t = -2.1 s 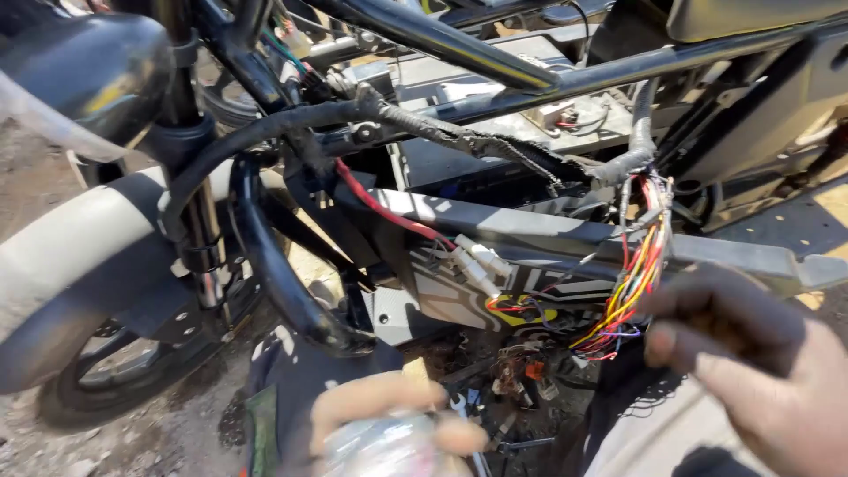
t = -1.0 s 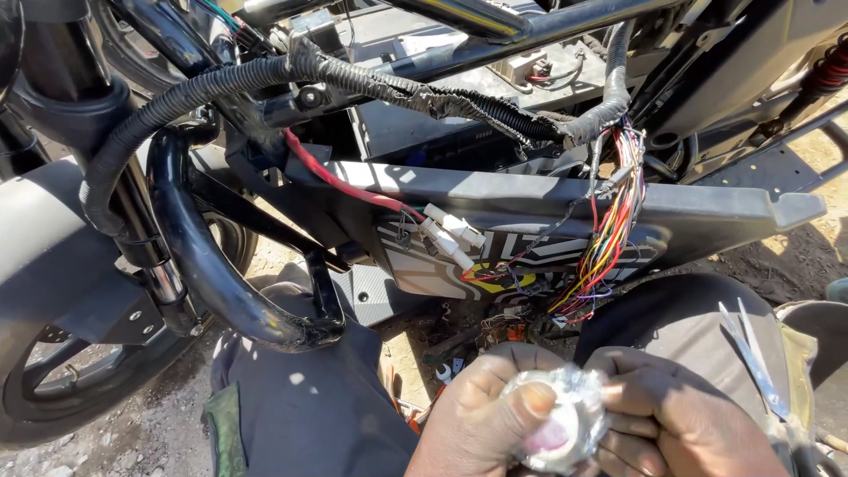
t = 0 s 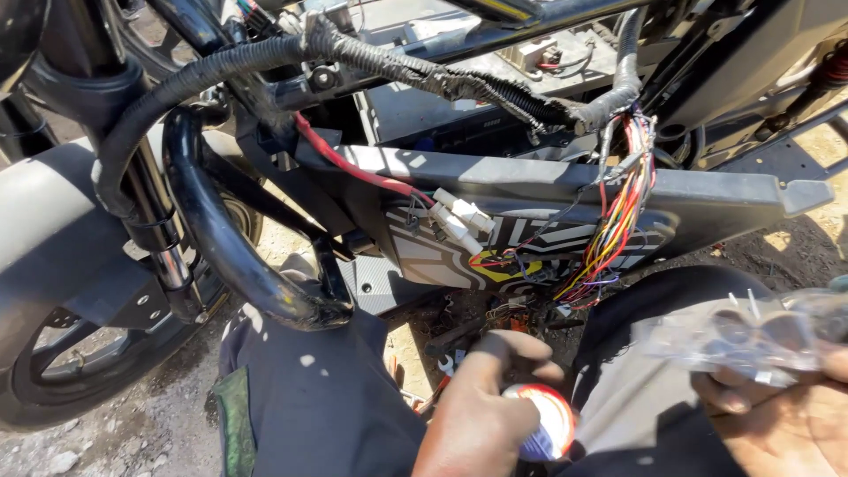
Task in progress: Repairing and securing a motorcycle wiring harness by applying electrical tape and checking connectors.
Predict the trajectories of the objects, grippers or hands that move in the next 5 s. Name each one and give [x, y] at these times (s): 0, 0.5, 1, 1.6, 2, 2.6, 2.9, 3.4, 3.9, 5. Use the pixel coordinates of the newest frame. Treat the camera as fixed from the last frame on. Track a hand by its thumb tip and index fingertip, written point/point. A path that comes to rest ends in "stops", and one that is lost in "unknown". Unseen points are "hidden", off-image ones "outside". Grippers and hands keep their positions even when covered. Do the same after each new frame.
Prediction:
roll of black electrical tape: [541, 423] [545, 384] [584, 396] [606, 406] [604, 408] [588, 401] [573, 403] [566, 404] [557, 401] [569, 409]
left hand: [542, 414]/[542, 358] [536, 417]/[548, 344] [588, 426]/[595, 356] [631, 438]/[630, 365] [618, 436]/[606, 353] [621, 451]/[600, 348] [580, 438]/[590, 359] [566, 441]/[587, 366] [563, 435]/[581, 362] [576, 445]/[592, 368]
right hand: [780, 352]/[770, 353] [591, 411]/[583, 342] [592, 425]/[578, 411] [608, 417]/[579, 418] [604, 409]/[578, 393] [630, 412]/[610, 391] [617, 418]/[608, 389] [608, 411]/[603, 411] [605, 428]/[589, 400] [605, 419]/[604, 404]

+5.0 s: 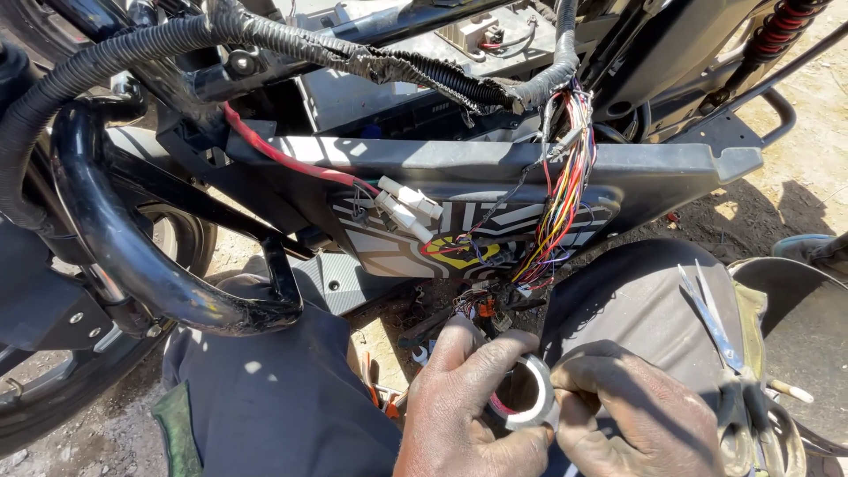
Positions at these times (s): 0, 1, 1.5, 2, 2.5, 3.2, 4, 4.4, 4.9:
roll of black electrical tape: [521, 392] [536, 400] [522, 396] [526, 393] [559, 436] [666, 343] [631, 356] [601, 370] [595, 346]
bundle of multicoloured wires: [562, 208] [562, 208] [562, 208] [562, 208] [562, 208] [562, 208] [569, 224] [552, 220] [539, 217]
left hand: [527, 428]/[541, 349] [575, 449]/[561, 350] [565, 449]/[546, 350] [548, 432]/[540, 345] [573, 463]/[584, 399] [516, 338]/[522, 326] [515, 353]/[527, 323] [525, 352]/[518, 342] [511, 338]/[497, 329]
right hand: [556, 398]/[556, 383] [586, 392]/[599, 396] [631, 378]/[631, 383] [572, 406]/[566, 386] [606, 415]/[615, 422] [633, 387]/[610, 360] [658, 380]/[602, 345] [601, 400]/[605, 405] [590, 362]/[565, 360]

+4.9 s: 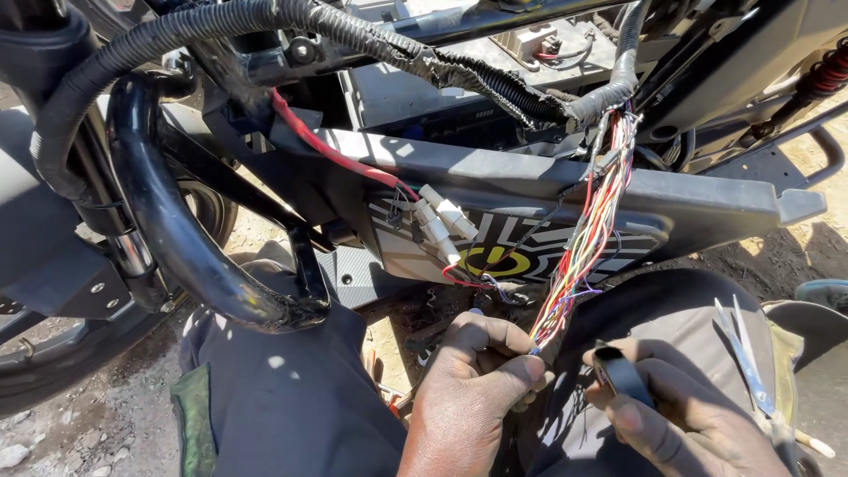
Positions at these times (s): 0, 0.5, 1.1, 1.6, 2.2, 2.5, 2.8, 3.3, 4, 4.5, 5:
roll of black electrical tape: [621, 380] [601, 383] [603, 387] [602, 384] [598, 389] [598, 397] [617, 388] [587, 340] [532, 310] [550, 313] [559, 311]
bundle of multicoloured wires: [586, 244] [589, 246] [586, 247] [590, 248] [587, 249] [583, 254] [592, 255] [607, 245] [595, 244] [603, 241] [604, 242]
left hand: [537, 362]/[524, 352] [532, 354]/[545, 349] [540, 355]/[548, 344] [542, 354]/[555, 348] [547, 365]/[562, 360] [541, 362]/[549, 365] [545, 379]/[565, 363] [578, 381]/[566, 386] [536, 355]/[529, 365] [558, 367]/[545, 360] [572, 410]/[575, 369]
right hand: [616, 397]/[586, 389] [590, 379]/[586, 394] [589, 393]/[576, 375] [586, 403]/[572, 370] [586, 416]/[573, 372] [601, 417]/[579, 397] [635, 439]/[610, 358] [623, 367]/[610, 300] [563, 353]/[569, 332] [599, 365]/[553, 324] [611, 354]/[621, 341]

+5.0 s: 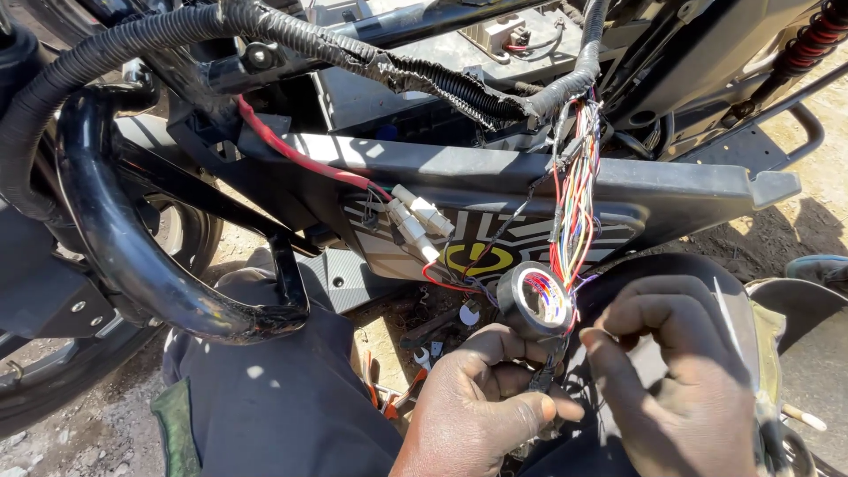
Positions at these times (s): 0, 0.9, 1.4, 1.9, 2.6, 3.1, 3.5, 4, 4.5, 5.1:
roll of black electrical tape: [537, 302] [566, 300] [511, 300] [529, 313] [549, 318] [580, 342] [610, 373] [594, 410] [651, 450] [625, 427]
left hand: [552, 400]/[555, 359] [551, 414]/[580, 349] [533, 347]/[537, 342] [539, 360]/[546, 353] [556, 370]/[550, 368] [555, 369]/[526, 363] [538, 352]/[521, 391] [532, 356]/[514, 367] [591, 353]/[591, 361] [590, 362]/[586, 355]
right hand: [588, 342]/[597, 328] [577, 358]/[598, 379] [591, 340]/[580, 327] [558, 341]/[562, 328] [561, 357]/[535, 327] [598, 369]/[552, 317] [615, 399]/[594, 345] [626, 423]/[607, 412] [581, 415]/[561, 402] [612, 409]/[597, 434]

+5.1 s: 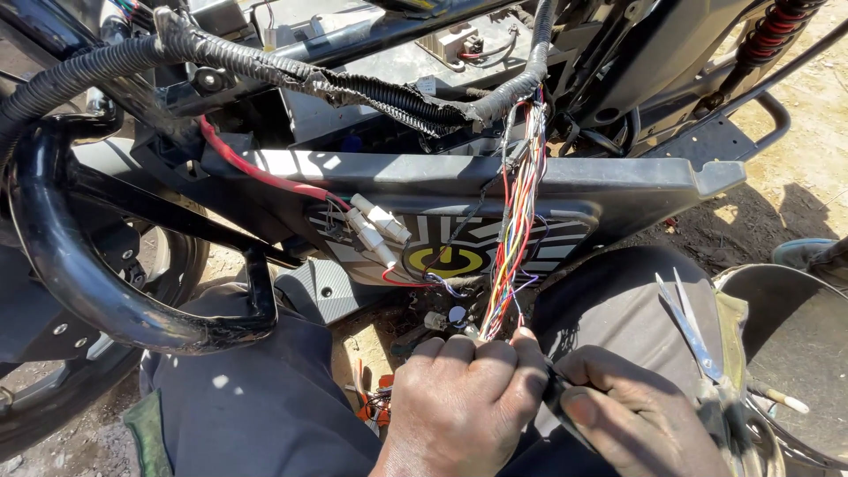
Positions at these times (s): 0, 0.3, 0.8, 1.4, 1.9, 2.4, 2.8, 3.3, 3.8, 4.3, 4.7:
roll of black electrical tape: [567, 411] [608, 398] [671, 379] [661, 380] stops
bundle of multicoloured wires: [514, 236] [490, 214] [494, 233] [497, 228] [501, 231] stops
left hand: [532, 349]/[529, 343] [449, 316]/[465, 293] [400, 306]/[426, 288] [438, 358]/[472, 287] [488, 356]/[487, 348] [483, 355]/[480, 351] [490, 357]/[488, 329] [490, 361]/[491, 347] [500, 370]/[494, 359] [485, 358]/[476, 356] [490, 365]/[485, 367]
right hand: [567, 396]/[557, 422] [571, 422]/[571, 387] [623, 366]/[656, 327] [490, 338]/[489, 327] [530, 350]/[530, 356] [498, 344]/[510, 349] [504, 344]/[512, 351] [504, 357]/[504, 350] [516, 354]/[505, 358] [519, 353]/[508, 339] [507, 341]/[505, 346]

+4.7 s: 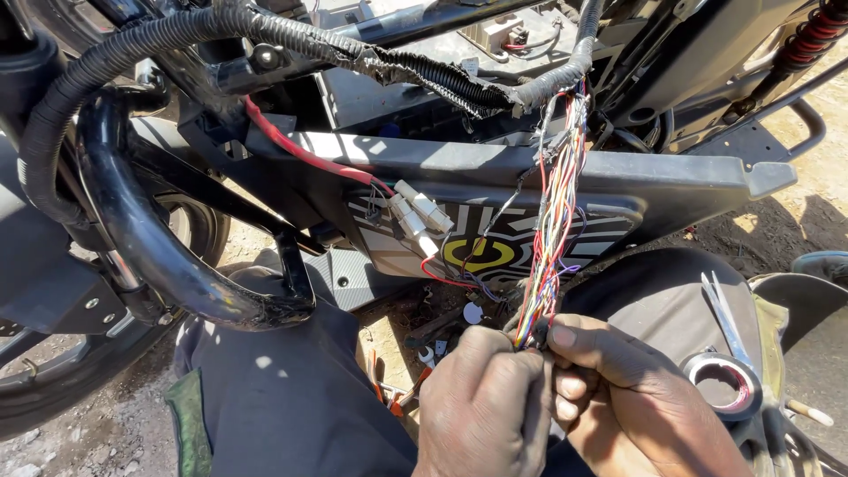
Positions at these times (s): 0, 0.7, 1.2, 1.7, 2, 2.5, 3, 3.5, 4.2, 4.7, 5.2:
roll of black electrical tape: [721, 386] [721, 386] [721, 386] [721, 386] [721, 386] [721, 386] [721, 386] [721, 386] [721, 386] [684, 384] [585, 373]
left hand: [545, 360]/[538, 361] [547, 362]/[541, 369] [544, 352]/[537, 322] [560, 361]/[557, 357] [536, 343]/[532, 347] [540, 352]/[538, 356] [530, 346]/[524, 356] [543, 358]/[557, 353] [532, 356]/[539, 356] [618, 418]/[604, 365] [597, 411]/[569, 406]
right hand: [550, 338]/[547, 342] [530, 333]/[529, 344] [558, 347]/[577, 360] [562, 355]/[578, 364] [562, 353]/[557, 352] [560, 343]/[549, 334] [539, 344]/[533, 337] [543, 344]/[548, 354] [544, 347]/[544, 338] [654, 430]/[683, 347] [605, 399]/[594, 361]

